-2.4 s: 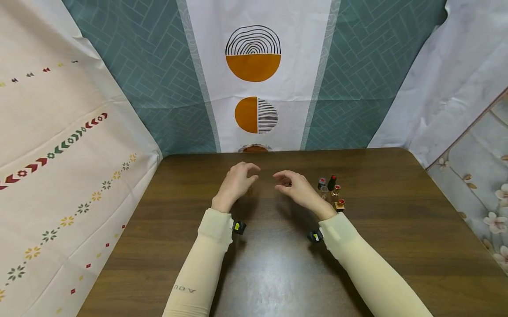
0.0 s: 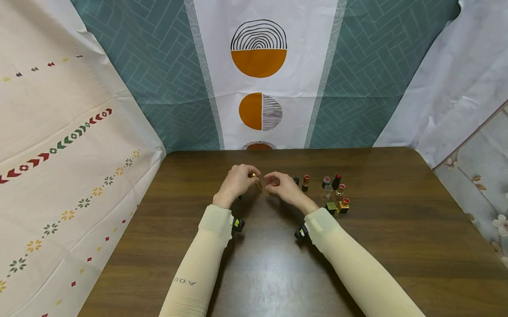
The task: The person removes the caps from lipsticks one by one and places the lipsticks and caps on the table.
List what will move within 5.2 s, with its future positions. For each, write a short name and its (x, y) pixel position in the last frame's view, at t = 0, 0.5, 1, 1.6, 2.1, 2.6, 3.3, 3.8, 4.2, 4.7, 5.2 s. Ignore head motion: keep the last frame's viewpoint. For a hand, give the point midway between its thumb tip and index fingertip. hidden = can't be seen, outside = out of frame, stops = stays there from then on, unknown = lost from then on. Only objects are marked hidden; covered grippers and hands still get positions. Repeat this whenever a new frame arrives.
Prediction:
gold lipstick: (259, 184) (263, 181) (266, 180) (277, 181) (282, 183) (288, 177) (297, 174) (300, 176) (304, 181) (306, 187) (308, 191)
gold lipstick cap: (254, 176) (258, 175) (260, 174) (270, 175) (273, 177) (272, 167) (280, 174) (286, 178) (293, 185) (297, 191) (297, 194)
left hand: (257, 177) (262, 176) (264, 174) (272, 176) (275, 178) (274, 166) (284, 176) (289, 181) (295, 185) (299, 193) (299, 195)
right hand: (263, 183) (263, 183) (265, 182) (275, 182) (280, 184) (290, 180) (298, 178) (300, 181) (303, 185) (304, 190) (305, 194)

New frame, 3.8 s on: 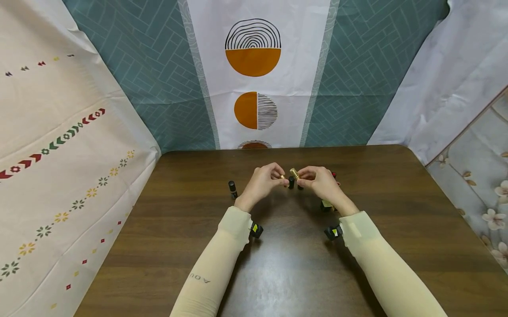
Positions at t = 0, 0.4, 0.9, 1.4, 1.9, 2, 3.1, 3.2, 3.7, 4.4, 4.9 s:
gold lipstick: (295, 174) (299, 180) (301, 185) (303, 189) stops
gold lipstick cap: (282, 177) (289, 183) (292, 189) (292, 192) stops
left hand: (284, 179) (290, 184) (294, 191) (294, 194) (294, 195) (295, 195) (288, 184) (286, 183) (273, 177) (259, 170) (250, 174)
right hand: (295, 179) (298, 184) (299, 189) (300, 192) (300, 195) (300, 195) (295, 173) (294, 174) (283, 179) (270, 186) (267, 189)

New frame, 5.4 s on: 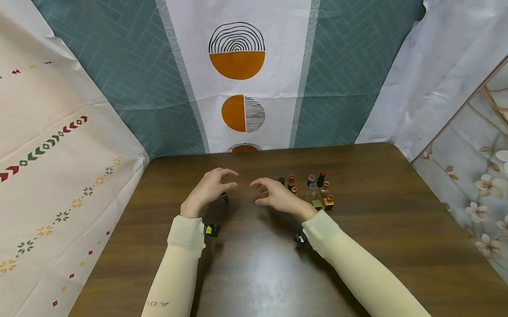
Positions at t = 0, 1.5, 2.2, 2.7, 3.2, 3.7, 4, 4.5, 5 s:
black lipstick with pink tip: (225, 199) (230, 200) (242, 199) (245, 196) (250, 192) (257, 190) (264, 188) (274, 177) (278, 179)
black lipstick cap: hidden (224, 189) (235, 190) (237, 188) (242, 186) (247, 185) (250, 184) (233, 170) (252, 178)
left hand: (235, 180) (226, 190) (238, 190) (241, 189) (245, 189) (250, 187) (253, 186) (236, 171) (255, 179)
right hand: (251, 193) (240, 196) (239, 198) (240, 196) (246, 194) (252, 192) (256, 191) (270, 180) (275, 181)

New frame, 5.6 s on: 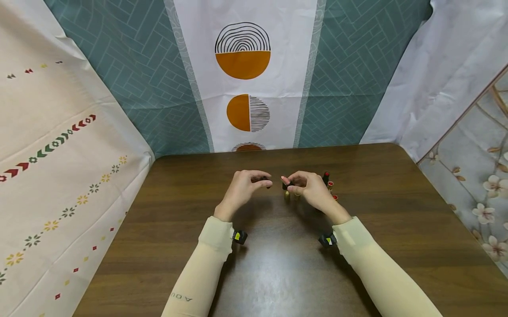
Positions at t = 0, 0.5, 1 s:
black lipstick with pink tip: (287, 182) (292, 185) (297, 197)
black lipstick cap: (266, 183) (274, 189) (281, 194)
left hand: (270, 181) (276, 190) (284, 196)
right hand: (285, 186) (289, 189) (295, 201)

